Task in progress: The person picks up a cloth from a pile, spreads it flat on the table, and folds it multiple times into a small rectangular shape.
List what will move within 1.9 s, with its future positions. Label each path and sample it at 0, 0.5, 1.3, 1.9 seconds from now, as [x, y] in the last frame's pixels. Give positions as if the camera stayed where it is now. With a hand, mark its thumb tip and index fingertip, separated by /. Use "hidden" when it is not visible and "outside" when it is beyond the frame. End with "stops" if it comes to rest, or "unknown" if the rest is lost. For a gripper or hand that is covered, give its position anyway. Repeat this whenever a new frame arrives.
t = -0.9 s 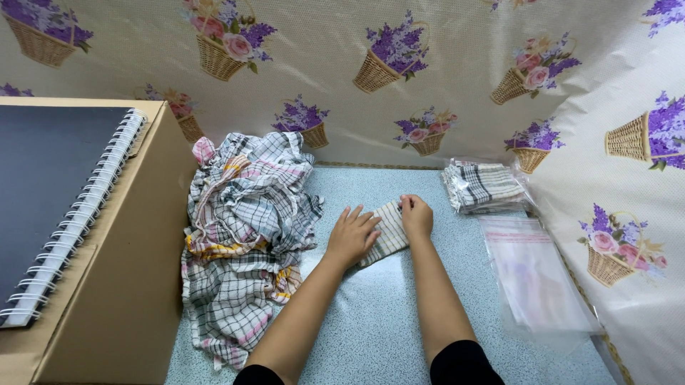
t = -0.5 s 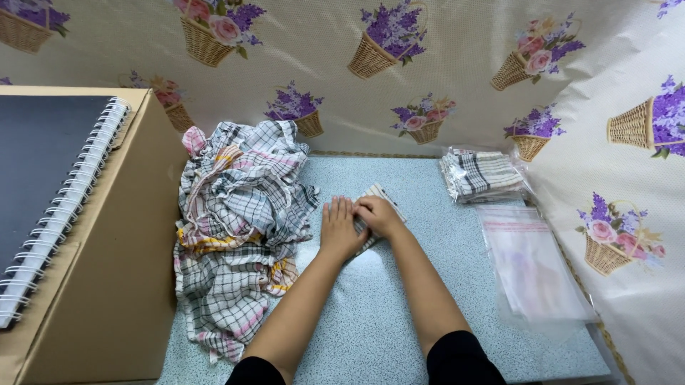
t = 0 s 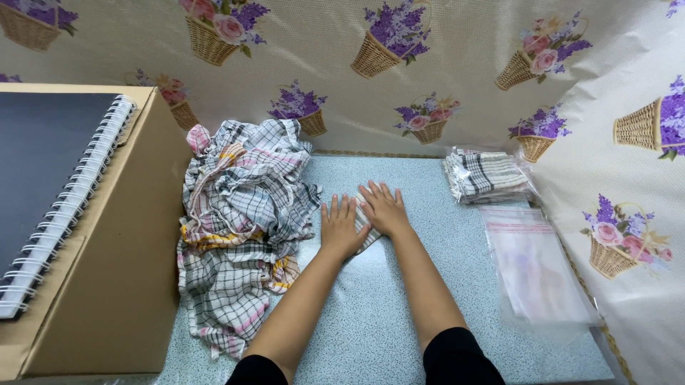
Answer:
striped off-white cloth: [366, 221] [365, 216] [364, 215] [363, 203]
left hand: [370, 227]/[353, 201] [367, 221]/[349, 200] [359, 218]/[355, 203] [353, 220]/[354, 215]
right hand: [362, 204]/[359, 188] [367, 195]/[374, 183] [370, 198]/[371, 183] [359, 205]/[357, 212]

